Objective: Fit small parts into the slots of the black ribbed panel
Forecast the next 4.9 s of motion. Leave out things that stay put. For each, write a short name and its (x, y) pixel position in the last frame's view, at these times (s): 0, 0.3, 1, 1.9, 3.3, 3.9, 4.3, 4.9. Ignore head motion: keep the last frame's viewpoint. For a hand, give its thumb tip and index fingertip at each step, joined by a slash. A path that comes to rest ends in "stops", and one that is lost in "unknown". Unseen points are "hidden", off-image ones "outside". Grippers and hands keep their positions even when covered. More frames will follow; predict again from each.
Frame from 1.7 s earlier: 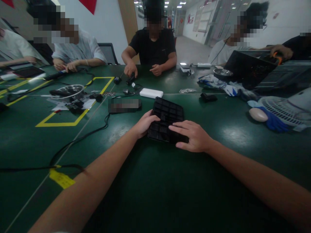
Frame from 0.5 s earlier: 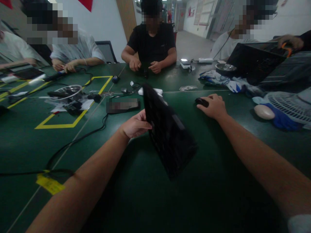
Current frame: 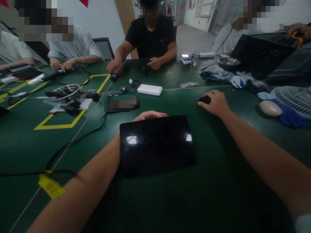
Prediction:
black ribbed panel: (157, 146) (158, 145) (157, 146) (157, 146) (158, 141) (168, 151) stops
black plastic stand neck: (205, 100) (207, 93) (189, 112) (159, 130) (168, 134) (174, 127) stops
left hand: (158, 124)/(161, 117) (160, 123)/(163, 115) (160, 126)/(164, 115) (160, 124)/(161, 119) (158, 121)/(161, 112) (157, 118)/(159, 115) (153, 117)/(154, 115) (154, 116)/(154, 115)
right hand: (199, 103)/(201, 98) (206, 93)/(204, 89) (186, 121)/(187, 105) (160, 136)/(143, 125) (206, 100)/(213, 92) (219, 93)/(224, 92) (220, 90)/(229, 89) (218, 96)/(218, 93)

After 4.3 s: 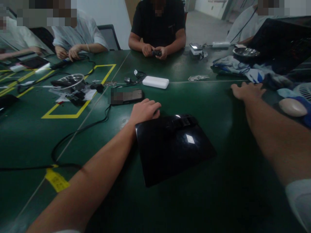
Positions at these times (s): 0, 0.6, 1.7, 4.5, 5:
black ribbed panel: (173, 148) (173, 148) (179, 150) (212, 147) (218, 145)
black plastic stand neck: (180, 124) (180, 124) (173, 127) (197, 122) (194, 124)
left hand: (158, 111)/(159, 109) (159, 110)/(159, 109) (184, 131)/(189, 126) (205, 127)/(201, 125) (214, 129)/(204, 125)
right hand: (233, 85)/(244, 84) (231, 91)/(231, 87) (205, 117)/(202, 112) unknown

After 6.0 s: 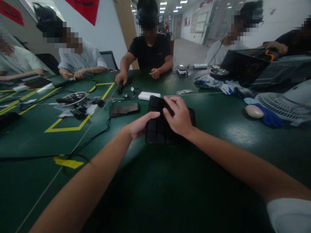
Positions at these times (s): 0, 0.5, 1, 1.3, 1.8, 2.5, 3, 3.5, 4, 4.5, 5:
left hand: (157, 112)/(163, 119) (156, 123)/(157, 111) (159, 120)/(154, 112) (158, 119)/(154, 112) (158, 119)/(154, 112) (159, 119)/(155, 111) (159, 120)/(155, 111) (159, 119)/(155, 112) (159, 118)/(153, 111) (158, 118)/(153, 113) (159, 118)/(154, 113)
right hand: (166, 109)/(162, 98) (164, 119)/(158, 115) (165, 108)/(161, 105) (167, 109)/(167, 108) (170, 111)/(168, 110) (170, 110)/(170, 109) (169, 110)/(166, 99) (170, 109)/(166, 99) (169, 107)/(165, 99) (167, 105)/(165, 99) (169, 108)/(165, 99)

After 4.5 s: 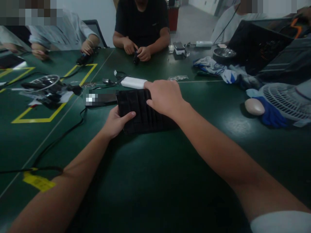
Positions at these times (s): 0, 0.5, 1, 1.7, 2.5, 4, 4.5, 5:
right hand: (147, 98)/(145, 89) (149, 101)/(146, 89) (149, 102)/(146, 89) (153, 103)/(148, 104) (149, 105)/(150, 102) (153, 106)/(154, 105) (156, 107)/(151, 105) (155, 107)/(150, 106)

